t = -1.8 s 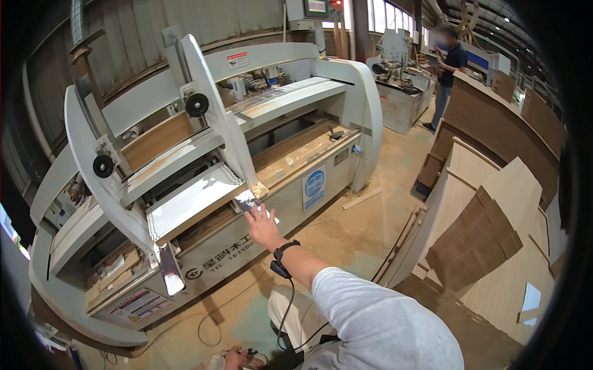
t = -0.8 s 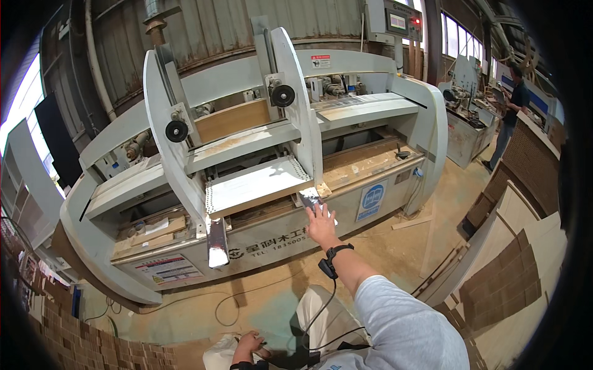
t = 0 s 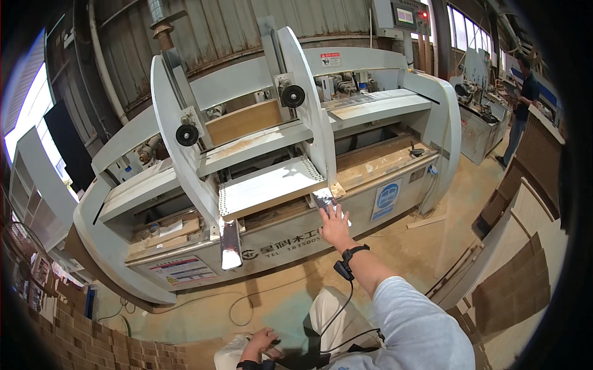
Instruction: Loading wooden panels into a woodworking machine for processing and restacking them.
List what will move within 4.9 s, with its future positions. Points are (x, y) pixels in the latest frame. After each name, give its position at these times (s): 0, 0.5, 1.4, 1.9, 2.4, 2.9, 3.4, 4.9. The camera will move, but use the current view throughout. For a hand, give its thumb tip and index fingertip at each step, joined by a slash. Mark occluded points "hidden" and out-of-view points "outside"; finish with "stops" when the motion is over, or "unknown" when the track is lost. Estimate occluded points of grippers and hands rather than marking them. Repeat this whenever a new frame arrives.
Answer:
bundle of white-edged wooden panels: (272, 190) (272, 190) (272, 196) (275, 199) (268, 231) (252, 332) (239, 330) (211, 338)
left hand: (278, 335)/(272, 330) (253, 250)/(248, 243) (229, 205)/(223, 203) (262, 221)/(251, 195) (263, 258)/(253, 227) (232, 346)/(239, 326) (213, 337)/(207, 323) outside
right hand: (322, 229)/(324, 209) (317, 229)/(325, 210) (323, 230)/(326, 210) (323, 232)/(325, 211) (329, 211)/(333, 195) (282, 306)/(286, 307) (260, 323)/(262, 328) (228, 337)/(210, 333)

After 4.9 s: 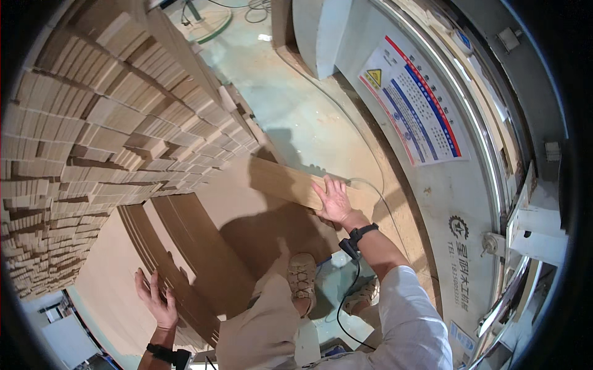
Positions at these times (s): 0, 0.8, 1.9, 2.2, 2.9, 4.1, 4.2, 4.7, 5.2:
bundle of white-edged wooden panels: (308, 190) (298, 204) (252, 243) (199, 280) (192, 288) hidden hidden hidden hidden
bundle of white-edged wooden panels: (534, 282) (534, 282) (534, 282) (534, 282) (534, 282) (534, 282) (534, 282) (532, 277) (524, 273)
left hand: (168, 290)/(155, 273) (165, 289)/(150, 273) (178, 280)/(160, 264) (171, 276)/(152, 263) (174, 278)/(166, 265) (282, 302)/(278, 264) (309, 330)/(312, 293) (541, 239)/(541, 222) (543, 216)/(538, 198)
right hand: (320, 210)/(314, 182) (309, 226)/(305, 198) (274, 265)/(277, 226) (205, 289)/(211, 279) (183, 287)/(191, 268) (471, 342)/(477, 327) (477, 340)/(483, 327) (469, 345)/(484, 337) (467, 348)/(482, 339)

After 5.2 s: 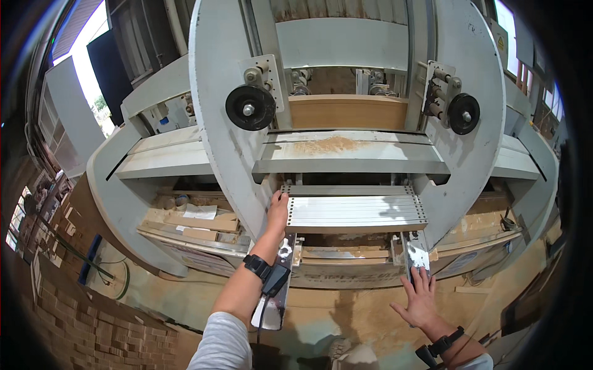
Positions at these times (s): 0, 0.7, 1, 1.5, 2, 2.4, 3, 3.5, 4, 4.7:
bundle of white-edged wooden panels: (355, 213) (360, 224) (328, 276) outside (233, 330) (226, 330) (225, 336) (226, 347) outside outside
left hand: (285, 195)/(278, 193) (335, 255)/(334, 212) (295, 309)/(302, 272) outside outside outside stops
right hand: (393, 306)/(405, 279) (400, 299)/(413, 272) (377, 285)/(383, 257) (279, 363)/(279, 362) (249, 342)/(232, 324) (233, 337)/(214, 328) (232, 343)/(214, 331) (234, 355)/(220, 340) outside outside

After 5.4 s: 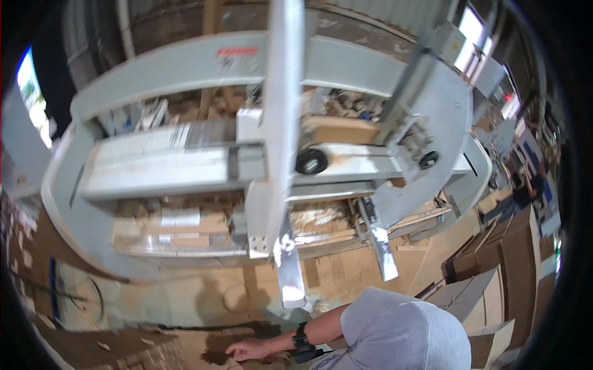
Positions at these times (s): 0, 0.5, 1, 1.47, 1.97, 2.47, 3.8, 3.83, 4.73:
bundle of plain wooden panels: hidden hidden (495, 330) (495, 330) (495, 330) (496, 328) (523, 144) (522, 131) (400, 4)
left hand: outside (342, 271)/(349, 273) (404, 253)/(403, 262) (443, 303)/(436, 310) (481, 321)/(468, 325) (475, 323)/(460, 330) (498, 126)/(498, 105) (492, 106)/(493, 88) outside
right hand: (235, 358)/(225, 351) (393, 218)/(384, 212) (435, 344)/(429, 343) outside (459, 325)/(459, 330) (453, 329)/(452, 331) (488, 161)/(472, 151) (488, 146)/(471, 137) (380, 26)/(358, 30)

